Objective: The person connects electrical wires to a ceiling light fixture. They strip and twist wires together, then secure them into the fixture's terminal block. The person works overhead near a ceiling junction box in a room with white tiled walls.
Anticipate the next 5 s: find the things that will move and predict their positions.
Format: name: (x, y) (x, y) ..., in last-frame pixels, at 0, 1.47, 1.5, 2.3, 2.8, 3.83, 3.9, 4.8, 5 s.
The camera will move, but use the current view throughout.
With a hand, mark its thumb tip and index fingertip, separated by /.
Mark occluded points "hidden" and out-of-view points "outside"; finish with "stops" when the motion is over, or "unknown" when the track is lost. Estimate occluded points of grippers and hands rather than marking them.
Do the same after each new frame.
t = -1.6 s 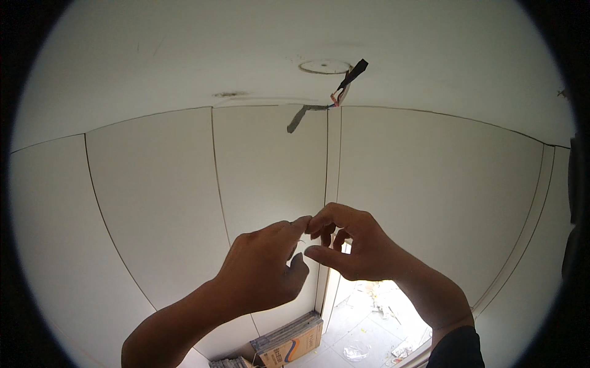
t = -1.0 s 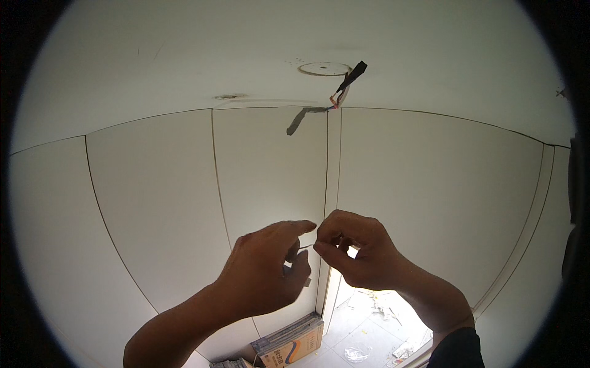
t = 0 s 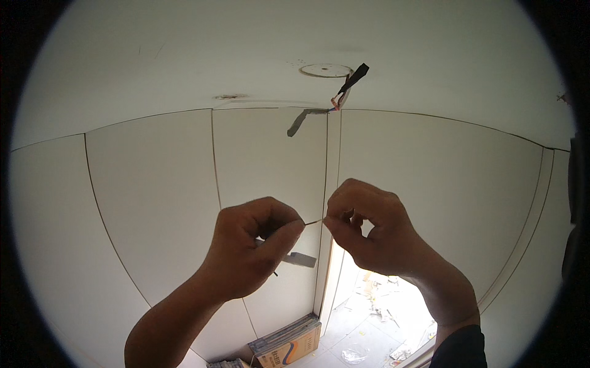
white square light module with wire leads: (293, 258) (308, 220) (309, 220) (312, 230) (339, 191) (349, 164) (351, 165) (358, 164) (360, 161)
piece of black electrical tape: (356, 76) (356, 76) (356, 76) (356, 76) (356, 76) (346, 73) (349, 74) (367, 82) (364, 80)
left hand: (296, 227)/(297, 228) (278, 153)/(287, 166) (279, 155)/(287, 167) (307, 186)/(308, 186) (306, 144)/(313, 145) (329, 120)/(334, 124) (330, 121)/(335, 125) (334, 118)/(347, 125) (333, 114)/(350, 120)
right hand: (327, 224)/(331, 221) (334, 213)/(335, 206) (335, 217)/(335, 210) (336, 243)/(334, 231) (355, 104)/(347, 94) (341, 96)/(340, 98) (342, 97)/(341, 100) (351, 111)/(351, 116) (353, 108)/(351, 114)

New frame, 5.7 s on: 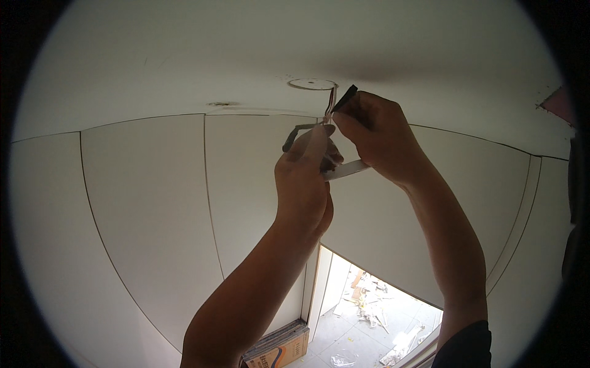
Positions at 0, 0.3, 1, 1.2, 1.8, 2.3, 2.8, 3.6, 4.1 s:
white square light module with wire leads: (344, 170) (347, 173) (346, 172) (348, 171) (349, 170) (344, 163) (346, 167) (348, 161) (357, 163)
piece of black electrical tape: (346, 98) (352, 101) (356, 105) (361, 109) (356, 102) (342, 93) (344, 94) (358, 111) (372, 119)
right hand: (336, 120)/(334, 124) (340, 124)/(341, 131) (343, 127)/(345, 136) (344, 129)/(345, 136) (346, 122)/(344, 128) (334, 112)/(331, 119) (337, 115)/(335, 119) (348, 118)/(351, 113) (360, 127)/(359, 126)

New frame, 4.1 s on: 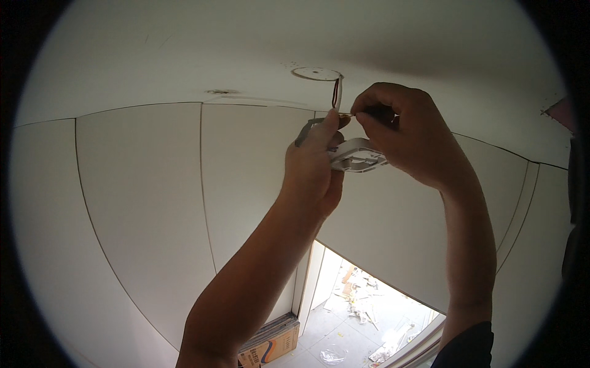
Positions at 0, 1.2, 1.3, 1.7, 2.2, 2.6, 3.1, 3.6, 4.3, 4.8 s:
white square light module with wire leads: (357, 156) (363, 154) (361, 154) (362, 155) (352, 157) (361, 157) (357, 156) (354, 157) (354, 163) (341, 194)
left hand: (324, 115)/(342, 118) (339, 114)/(346, 121) (339, 114)/(347, 122) (341, 115)/(341, 125) (339, 115)/(346, 125) (343, 114)/(345, 125) (339, 112)/(341, 122) (338, 116)/(345, 125) (334, 112)/(345, 122) (316, 145)/(334, 152)
right hand: (362, 119)/(361, 118) (367, 113)/(370, 114) (363, 116)/(365, 117) (376, 131)/(376, 135) (365, 143)/(365, 142) (379, 110)/(377, 116) (377, 136)/(375, 138) (370, 139)/(369, 141) (377, 139)/(377, 139) (361, 148)/(365, 149)

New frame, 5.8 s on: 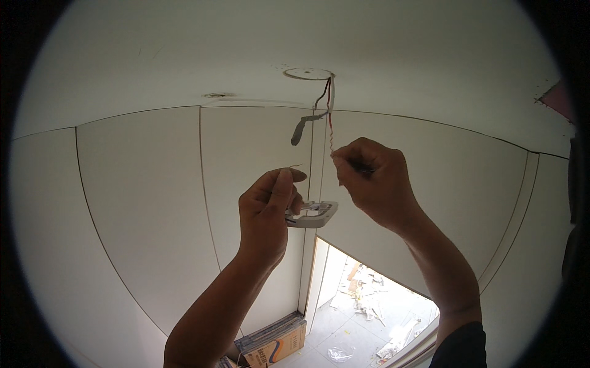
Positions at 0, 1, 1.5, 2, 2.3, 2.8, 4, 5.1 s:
white square light module with wire leads: (311, 214) (295, 206) (297, 204) (308, 197) (317, 190) (320, 197) (310, 205) (320, 167)
piece of black electrical tape: (360, 167) (341, 162) (339, 163) hidden hidden hidden (357, 157) hidden
left hand: (286, 171)/(304, 176) (272, 165)/(287, 170) (276, 169)/(286, 164) (285, 157)/(295, 162) (300, 150)/(308, 154) (310, 161)/(316, 165) (296, 170)/(304, 171) (317, 141)/(319, 140)
right hand: (339, 166)/(339, 163) (319, 156)/(315, 149) (317, 157)/(312, 146) (327, 156)/(319, 143) (329, 154)/(321, 149) (319, 156)/(321, 161) (327, 159)/(331, 145) (341, 127)/(340, 134)

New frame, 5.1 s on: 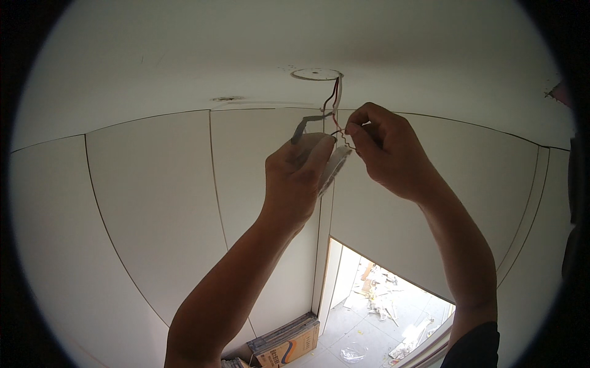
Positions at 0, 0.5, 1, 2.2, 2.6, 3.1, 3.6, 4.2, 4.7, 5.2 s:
white square light module with wire leads: (332, 169) (328, 167) (327, 162) (322, 165) (319, 165) (323, 167) (335, 167) (343, 160) (343, 166) (343, 160)
piece of black electrical tape: hidden hidden hidden (356, 142) (347, 135) (354, 134) (361, 116) (382, 140) (373, 148) (389, 154)
left hand: (327, 143)/(330, 141) (322, 145)/(323, 143) (322, 137)/(324, 136) (316, 137)/(321, 137) (310, 132)/(318, 132) (313, 132)/(321, 136) (323, 133)/(333, 131) (333, 130)/(342, 125) (332, 127)/(344, 127) (337, 131)/(345, 128)
right hand: (352, 128)/(350, 135) (347, 131)/(353, 142) (347, 129)/(351, 139) (336, 137)/(336, 116) (325, 128)/(325, 104) (337, 126)/(338, 112) (342, 133)/(340, 113) (350, 137)/(347, 123) (349, 143)/(350, 133) (362, 155)/(371, 149)

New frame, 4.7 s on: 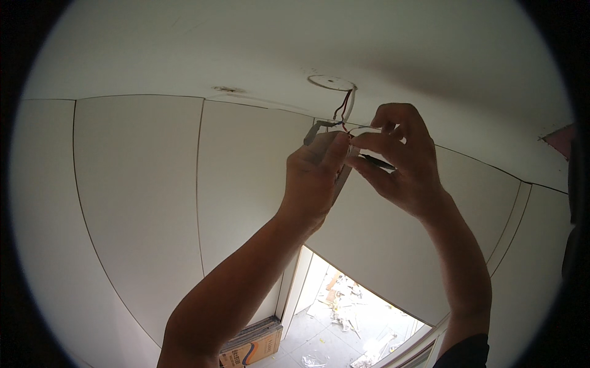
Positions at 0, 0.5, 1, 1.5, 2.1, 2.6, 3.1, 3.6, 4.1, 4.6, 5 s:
piece of black electrical tape: (379, 163) (391, 170) hidden hidden hidden hidden hidden hidden hidden hidden hidden
left hand: (340, 136)/(349, 138) (343, 140)/(350, 139) (346, 136)/(351, 140) (352, 138)/(355, 139) (351, 140)/(356, 144) (348, 141)/(355, 145) (352, 136)/(352, 143) stops
right hand: (355, 154)/(361, 145) (365, 168)/(374, 163) (365, 142)/(369, 134) (365, 144)/(366, 136) (362, 141)/(367, 138) (360, 143)/(367, 142) (361, 133)/(364, 152) (365, 148)/(365, 136) (366, 144)/(363, 138) (363, 140)/(364, 140) (359, 136)/(358, 149)

